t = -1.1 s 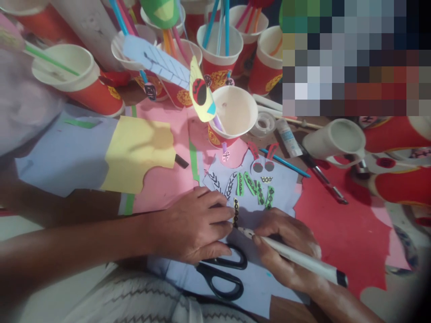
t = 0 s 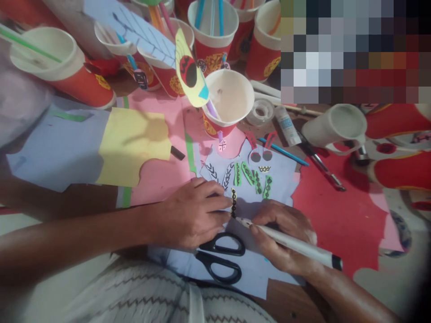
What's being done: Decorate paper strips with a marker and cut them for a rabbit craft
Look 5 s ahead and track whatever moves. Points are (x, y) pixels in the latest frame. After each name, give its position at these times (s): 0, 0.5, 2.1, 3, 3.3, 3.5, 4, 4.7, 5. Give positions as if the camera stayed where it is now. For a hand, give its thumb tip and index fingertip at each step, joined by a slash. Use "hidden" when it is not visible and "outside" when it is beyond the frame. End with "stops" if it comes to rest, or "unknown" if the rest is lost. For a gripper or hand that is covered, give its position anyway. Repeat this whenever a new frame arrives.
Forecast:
white marker pen: (292, 243) (311, 233) (316, 221) (336, 203) (305, 202) (314, 206) (308, 214) (306, 216) (305, 217)
left hand: (223, 226)/(229, 220) (221, 227)/(230, 221) (220, 224)/(226, 221) (143, 266)/(174, 272) unknown
right hand: (253, 225)/(259, 232) (268, 216)/(271, 214) (283, 206)/(293, 195) (301, 187)/(316, 175) (281, 190)/(281, 184) (285, 190)/(284, 186) (284, 194)/(282, 194) (283, 197)/(280, 196) (280, 197)/(280, 196)

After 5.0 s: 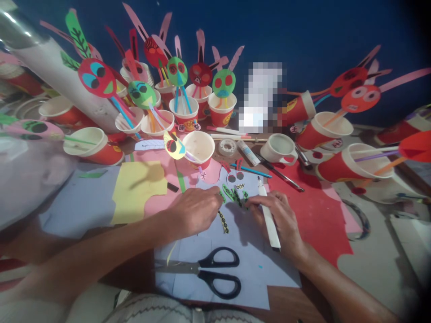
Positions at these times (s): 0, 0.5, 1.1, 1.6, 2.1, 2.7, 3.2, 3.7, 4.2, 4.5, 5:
white marker pen: (269, 216) (268, 223) (262, 230) (266, 233) (279, 224) (281, 210) (277, 214) (271, 225) (264, 231) (288, 202) (274, 201)
yellow paper strip with black pattern: (224, 223) (228, 226) (231, 226) (230, 218) (215, 222) (187, 204) (196, 207) (228, 225) (235, 228) (260, 196) (252, 197)
left hand: (214, 205)/(213, 211) (210, 221)/(214, 226) (210, 211)/(211, 218) (227, 221)/(227, 222) (212, 215)/(208, 219) (183, 198)/(185, 206) (192, 202)/(194, 208) (224, 217)/(221, 223) (229, 221)/(227, 227) (208, 208)/(207, 216) (200, 200)/(200, 209)
right hand: (253, 205)/(248, 204) (247, 216)/(245, 215) (245, 223)/(241, 222) (243, 222)/(242, 215) (255, 212)/(255, 206) (258, 201)/(260, 196) (255, 203)/(255, 200) (248, 216)/(248, 211) (243, 222)/(242, 221) (265, 196)/(266, 189) (259, 195)/(259, 187)

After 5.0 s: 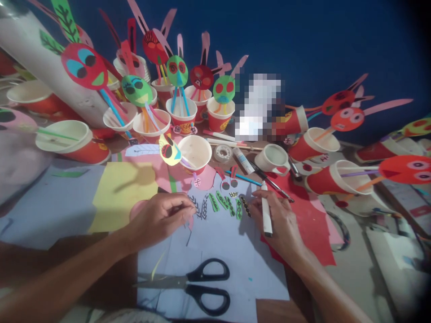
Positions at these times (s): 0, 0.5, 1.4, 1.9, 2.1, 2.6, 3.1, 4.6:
white marker pen: (267, 212) (277, 214) (226, 258) (230, 264) stops
left hand: (193, 209)/(192, 219) (180, 197)/(181, 205) (164, 191)/(171, 191) (186, 199)/(192, 199) (188, 199)/(193, 199) (190, 198)/(189, 203) (184, 187)/(186, 192) (197, 230)/(198, 218)
right hand: (252, 205)/(252, 197) (259, 204)/(260, 198) (220, 255)/(208, 255) (222, 256)/(213, 256) (222, 257)/(212, 255) stops

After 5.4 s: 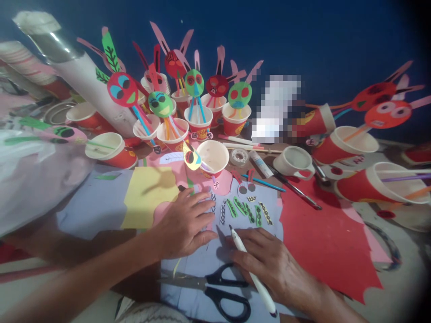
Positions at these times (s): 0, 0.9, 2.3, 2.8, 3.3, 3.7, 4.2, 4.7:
white marker pen: (253, 272) (252, 268) (272, 246) (249, 259) (278, 260) (305, 237) (285, 183) (287, 176)
black marker cap: (182, 188) (182, 188) (182, 188) (183, 190) (190, 200) hidden hidden hidden
left hand: (215, 233)/(216, 221) (217, 247)/(219, 227) (233, 258)/(233, 255) (176, 189)/(184, 187) (188, 201)/(194, 201) (216, 232)/(227, 234) (199, 202)/(212, 197) (193, 185)/(204, 180)
right hand: (241, 262)/(229, 257) (241, 262)/(231, 258) (262, 232)/(251, 230) (243, 271)/(234, 258) (273, 278)/(247, 237) (279, 221)/(273, 211) (272, 180)/(266, 177) (276, 174)/(273, 172)

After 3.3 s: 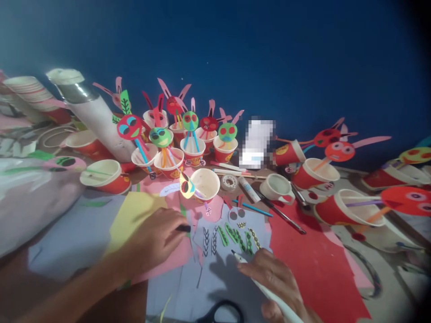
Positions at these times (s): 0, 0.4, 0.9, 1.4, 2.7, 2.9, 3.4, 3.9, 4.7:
white marker pen: (269, 292) (291, 264) (270, 209) (272, 202) (256, 211) (256, 210) (262, 208) (256, 208) (266, 203)
black marker cap: (183, 228) hidden hidden hidden hidden hidden (180, 213) stops
left hand: (181, 229)/(187, 229) (209, 264)/(221, 266) (193, 230)/(205, 224) (186, 212)/(197, 206) (186, 214)/(192, 211) (186, 216)/(192, 212) (194, 237)/(202, 240) (201, 251)/(207, 259) (187, 238)/(195, 242)
right hand: (266, 313)/(239, 268) (269, 248)/(262, 238) (260, 206)/(254, 203) (263, 200)/(260, 199) (244, 216)/(246, 207) (246, 216)/(244, 205) (251, 211)/(250, 202) (252, 212)/(246, 203) (257, 204)/(253, 200)

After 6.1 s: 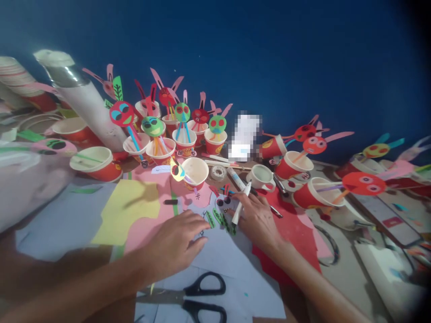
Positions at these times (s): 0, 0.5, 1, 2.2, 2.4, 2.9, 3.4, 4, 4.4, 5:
white marker pen: (241, 204) (235, 208) (248, 201) (230, 231) (227, 233) (230, 232) (228, 235) (228, 235) (238, 227) (235, 231)
paper rabbit face with red ears: (224, 204) (224, 204) (229, 199) (202, 233) (200, 237) (197, 242) (197, 245) (197, 243) (206, 231) (204, 232)
left hand: (203, 237)/(209, 232) (226, 240)/(223, 227) (222, 233)/(223, 228) (200, 230)/(194, 236) (201, 232)/(199, 238) (199, 236)/(196, 242) (201, 237)/(198, 243) (200, 233)/(197, 240) (199, 241)/(196, 245) (197, 243)/(197, 244)
right hand: (237, 207)/(232, 199) (235, 208)/(227, 201) (238, 199)/(238, 195) (212, 227)/(216, 223) (211, 230)/(214, 227) (211, 229)/(215, 226) (210, 231)/(215, 227) (208, 232)/(214, 226) (218, 223)/(225, 218) (217, 227)/(222, 220)

